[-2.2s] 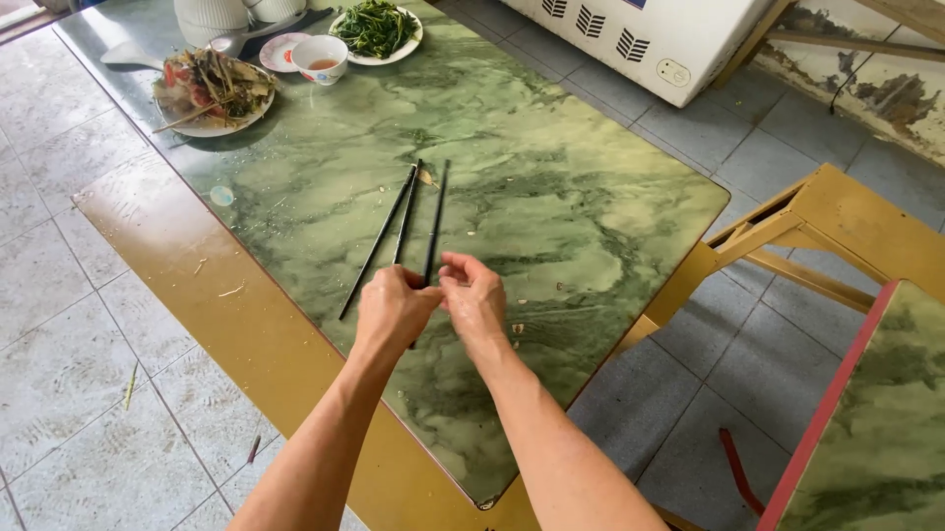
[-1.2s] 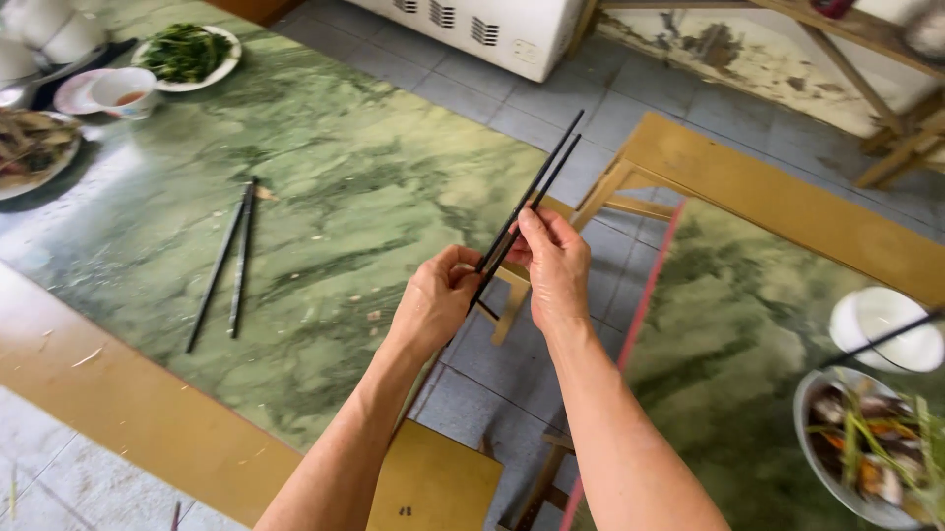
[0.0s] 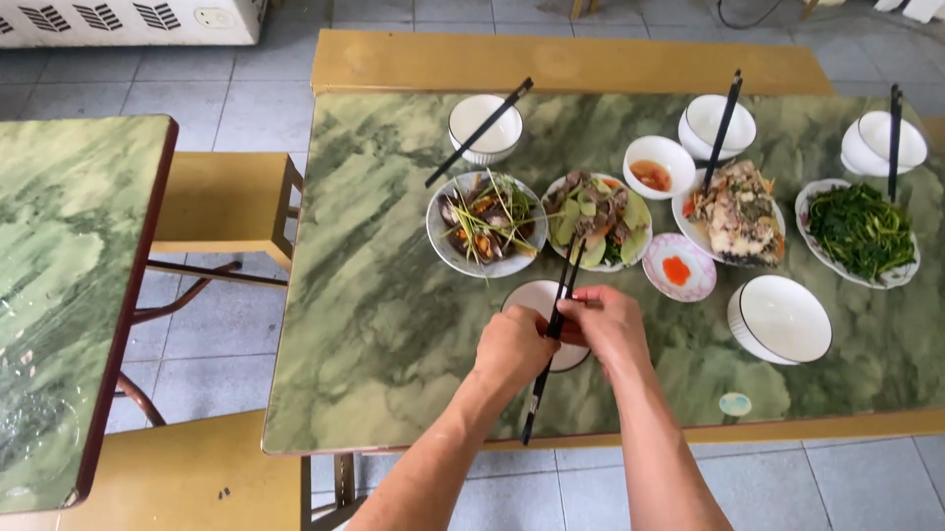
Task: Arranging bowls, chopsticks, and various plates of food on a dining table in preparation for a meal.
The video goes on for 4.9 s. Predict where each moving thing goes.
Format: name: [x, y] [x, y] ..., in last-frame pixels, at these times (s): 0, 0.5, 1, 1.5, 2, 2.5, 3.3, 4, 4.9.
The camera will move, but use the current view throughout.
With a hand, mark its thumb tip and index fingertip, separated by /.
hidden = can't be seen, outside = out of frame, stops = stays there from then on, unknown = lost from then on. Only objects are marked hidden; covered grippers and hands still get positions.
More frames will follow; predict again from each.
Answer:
pair of black chopsticks: outside outside outside outside outside outside [137, 185] [804, 354] [791, 346]
left hand: [549, 341]/[546, 333] [551, 325]/[545, 313] [264, 280]/[260, 266] outside outside outside [147, 265]/[168, 231] [746, 370]/[747, 382] [759, 369]/[759, 373]
right hand: [550, 306]/[564, 300] [561, 297]/[574, 298] [340, 246]/[346, 237] [6, 389]/[13, 387] outside [11, 387]/[14, 379] [113, 192]/[130, 190] [782, 299]/[766, 301] [768, 312]/[772, 306]

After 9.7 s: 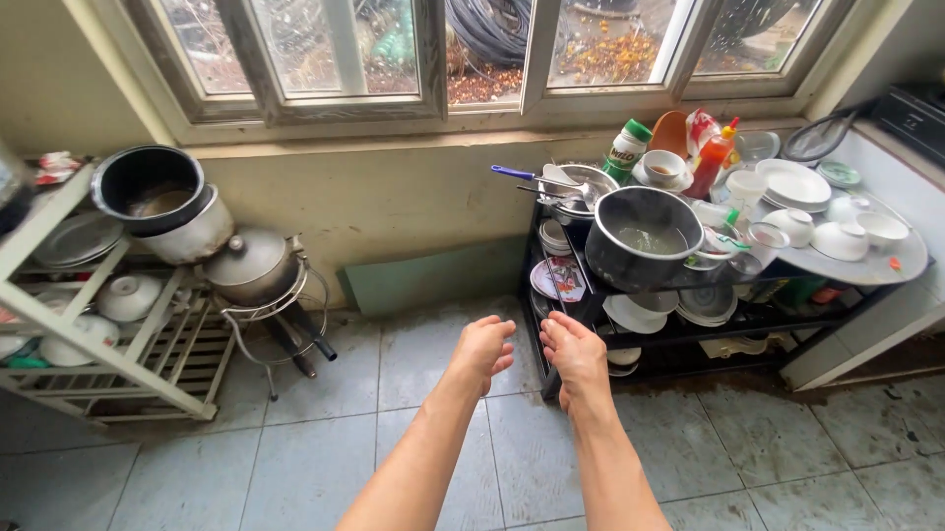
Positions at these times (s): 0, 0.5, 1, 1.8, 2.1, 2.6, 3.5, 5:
white plastic rice spoon: [561, 180] [561, 180] [561, 180] [570, 193] [570, 171] [563, 142] [636, 210] hidden
metal serving spoon: hidden [565, 187] [561, 197] [573, 208] [585, 199] [593, 163] [633, 201] hidden
left hand: [512, 324]/[493, 322] [537, 215]/[522, 220] [547, 183]/[550, 185] [556, 182]/[558, 187] [561, 158]/[562, 165] [561, 117]/[562, 125] [640, 225]/[637, 226] unknown
right hand: [546, 323]/[553, 312] [550, 219]/[556, 220] [567, 203]/[568, 207] [576, 217]/[578, 219] [589, 209]/[592, 211] [596, 170]/[598, 172] [622, 222]/[628, 220] unknown

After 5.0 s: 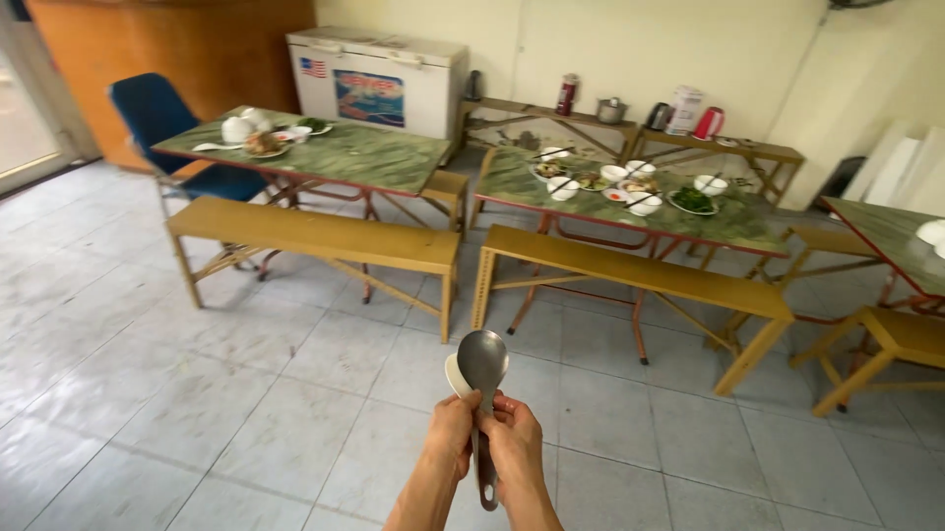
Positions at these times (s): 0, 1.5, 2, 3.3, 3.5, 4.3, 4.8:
white plastic rice spoon: [461, 382] [537, 187] [510, 186] [518, 194] [517, 192] hidden hidden
metal serving spoon: [484, 401] [549, 203] [520, 193] [528, 200] [528, 194] hidden hidden
left hand: [480, 395]/[495, 394] [546, 195]/[545, 197] [514, 193]/[515, 194] [521, 200]/[517, 203] [521, 199]/[515, 203] [459, 236]/[453, 239] unknown
right hand: [475, 411]/[487, 402] [548, 205]/[553, 207] [520, 196]/[522, 197] [525, 204]/[531, 205] [524, 198]/[532, 199] [454, 230]/[453, 224] unknown

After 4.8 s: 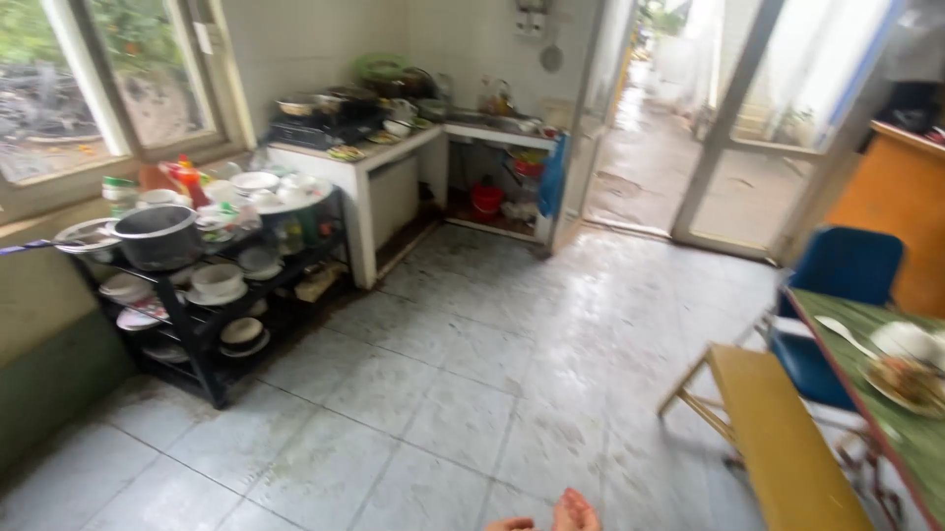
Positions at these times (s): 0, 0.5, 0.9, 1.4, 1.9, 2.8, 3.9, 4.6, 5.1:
white plate of beef and green vegetable stir-fry: [345, 153] [345, 153] [345, 153] [345, 153] [345, 153] [347, 167] [345, 169] [290, 185] [202, 218]

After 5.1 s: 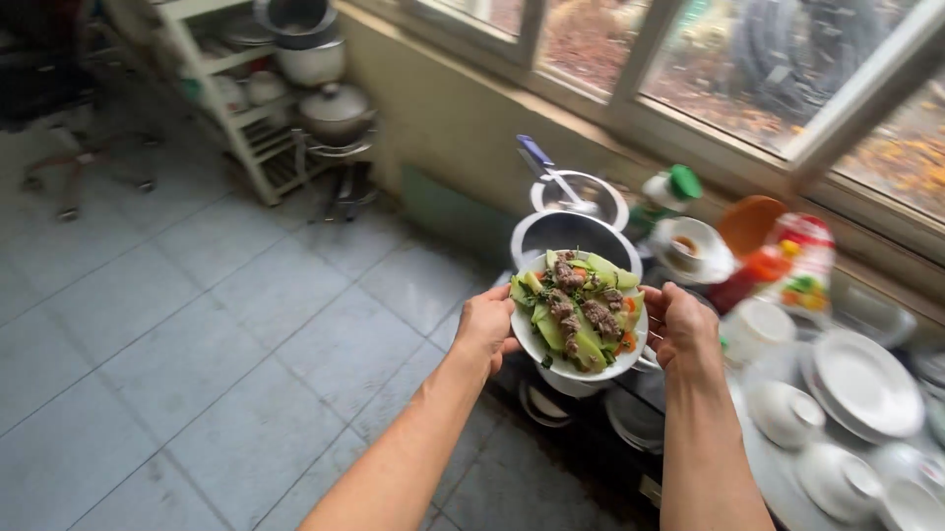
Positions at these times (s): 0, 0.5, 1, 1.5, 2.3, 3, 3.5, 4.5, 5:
white plate of beef and green vegetable stir-fry: [579, 314] [297, 249] [63, 204] outside outside outside outside outside outside
left hand: [512, 300]/[517, 282] [241, 272]/[246, 253] [13, 247]/[21, 236] outside outside outside outside outside outside
right hand: [667, 286]/[642, 292] [364, 193]/[355, 209] [126, 143]/[121, 162] outside outside outside outside outside outside

